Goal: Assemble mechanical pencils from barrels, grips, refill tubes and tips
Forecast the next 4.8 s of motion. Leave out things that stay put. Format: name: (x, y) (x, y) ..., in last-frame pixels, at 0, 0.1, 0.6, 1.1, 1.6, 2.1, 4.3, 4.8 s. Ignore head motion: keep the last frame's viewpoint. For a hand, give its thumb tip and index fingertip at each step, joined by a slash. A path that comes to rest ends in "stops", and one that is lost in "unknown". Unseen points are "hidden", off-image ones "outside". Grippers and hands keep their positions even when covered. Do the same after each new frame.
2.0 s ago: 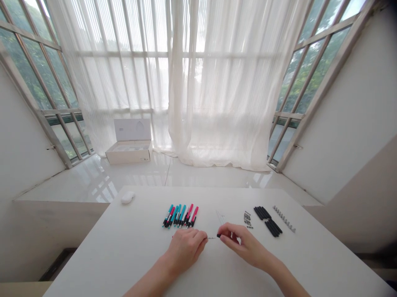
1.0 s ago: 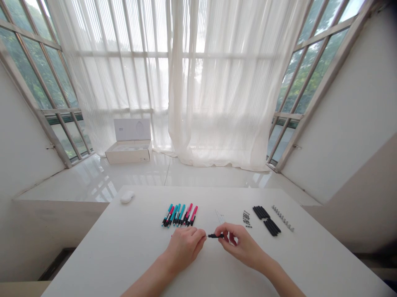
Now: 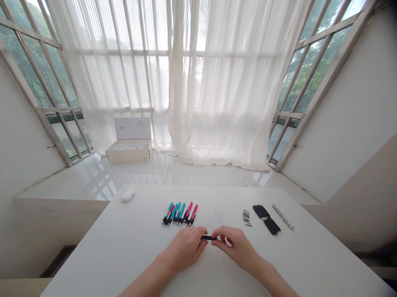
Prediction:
right hand: (212, 242)/(212, 242) (211, 243)/(212, 244) (211, 241)/(211, 241) (214, 237)/(214, 240) (214, 238)/(213, 240) (215, 236)/(218, 247) (290, 228)/(296, 231) (289, 228)/(293, 232)

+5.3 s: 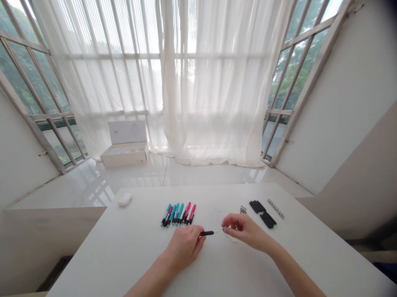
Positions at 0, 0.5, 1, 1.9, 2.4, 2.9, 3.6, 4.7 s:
pink pencil barrel: (200, 234) (199, 233) (200, 231) (201, 232) (201, 232) (202, 232) (202, 233) (186, 213)
black pencil grip: (208, 233) (207, 232) (207, 231) (208, 233) (209, 233) (210, 232) (210, 233) (192, 206)
silver pencil tip: (224, 229) (215, 231) (214, 231) hidden hidden hidden hidden (199, 201)
left hand: (202, 237)/(203, 238) (202, 236)/(202, 238) (201, 236)/(202, 237) (201, 233)/(203, 235) (203, 234)/(204, 236) (202, 233)/(206, 234) (203, 238)/(205, 237) (186, 216)/(188, 213)
right hand: (223, 229)/(223, 230) (215, 234)/(215, 235) (213, 234)/(213, 235) (214, 232)/(222, 246) (215, 231)/(224, 245) (215, 230)/(225, 245) (216, 229)/(225, 245) (221, 223)/(218, 227)

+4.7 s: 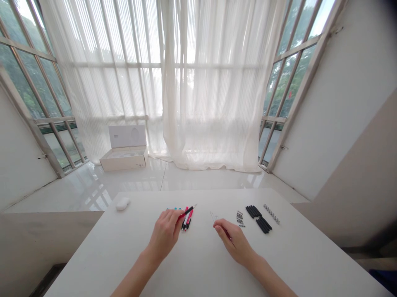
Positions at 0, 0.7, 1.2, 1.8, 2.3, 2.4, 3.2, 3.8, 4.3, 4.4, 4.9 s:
pink pencil barrel: (182, 216) (195, 238) (189, 239) (142, 215) (140, 223) stops
black pencil grip: (189, 210) (189, 217) (186, 213) (145, 208) stops
silver pencil tip: (195, 205) (186, 208) (186, 204) (148, 204) stops
teal pencil barrel: (163, 218) (163, 218) (163, 218) (163, 218) (167, 213) (167, 213) (184, 213) (196, 232) (201, 237) stops
thin white refill tube: hidden hidden hidden hidden hidden hidden (226, 223) (226, 218) (218, 227) (216, 230) (209, 237)
left hand: (182, 220)/(185, 217) (194, 226)/(193, 218) (191, 222)/(188, 215) (142, 213)/(144, 212) (165, 216)/(164, 219) (164, 216)/(163, 220) (180, 220)/(182, 216) (195, 239)/(198, 236) (197, 243)/(201, 241) stops
right hand: (217, 227)/(215, 232) (201, 262)/(195, 249) (201, 265)/(197, 248) (213, 236)/(210, 238) (224, 223)/(221, 227) (224, 222)/(223, 228) (230, 222)/(230, 229) (226, 218)/(229, 220) (221, 226)/(223, 227) (218, 230)/(219, 232) (214, 238)/(212, 241)

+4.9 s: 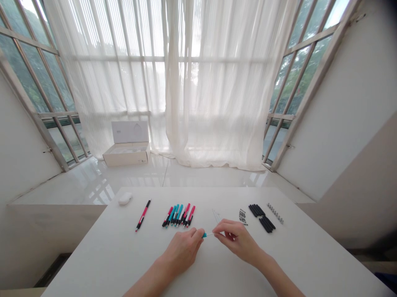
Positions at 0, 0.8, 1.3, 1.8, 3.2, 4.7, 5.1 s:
right hand: (216, 236)/(214, 239) (213, 238)/(214, 243) (213, 239)/(213, 242) (214, 241)/(214, 246) (213, 241)/(212, 247) (249, 220)/(248, 223) (245, 225)/(245, 228)

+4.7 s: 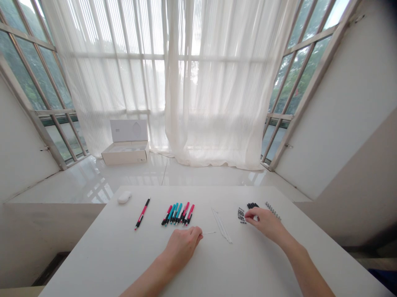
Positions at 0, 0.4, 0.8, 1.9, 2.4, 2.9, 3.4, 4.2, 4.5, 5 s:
small metal spring: (243, 222) (241, 222) (220, 232) (211, 237) (206, 239) (207, 238) (207, 238) (207, 237) (207, 238) hidden
black pencil grip: hidden hidden (262, 224) (262, 224) (262, 224) (260, 224) (258, 225) (217, 237) (213, 238) (210, 236)
left hand: (199, 236)/(198, 238) (199, 235)/(198, 239) (199, 236)/(199, 240) (201, 238)/(200, 240) (203, 243)/(203, 241) (201, 238)/(200, 241) stops
right hand: (248, 218)/(247, 221) (244, 223)/(243, 226) (224, 235)/(223, 239) (216, 238)/(214, 242) (210, 240)/(211, 241) (251, 210)/(251, 216) (258, 222)/(260, 225) (222, 240)/(221, 242) (218, 241)/(218, 243) (210, 240)/(210, 240)

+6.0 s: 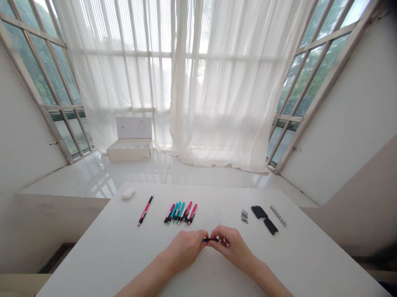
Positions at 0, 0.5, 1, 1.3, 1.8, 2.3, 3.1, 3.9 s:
black pencil grip: (211, 239) (210, 240) (211, 240) (210, 237) (215, 241) (218, 242) (221, 240) (217, 241)
right hand: (209, 243)/(213, 245) (210, 243)/(213, 245) (209, 244)/(209, 242) (213, 240)/(212, 241) (220, 246)/(215, 244) (217, 245)/(213, 250) (215, 240)/(210, 244) (213, 244)/(212, 244)

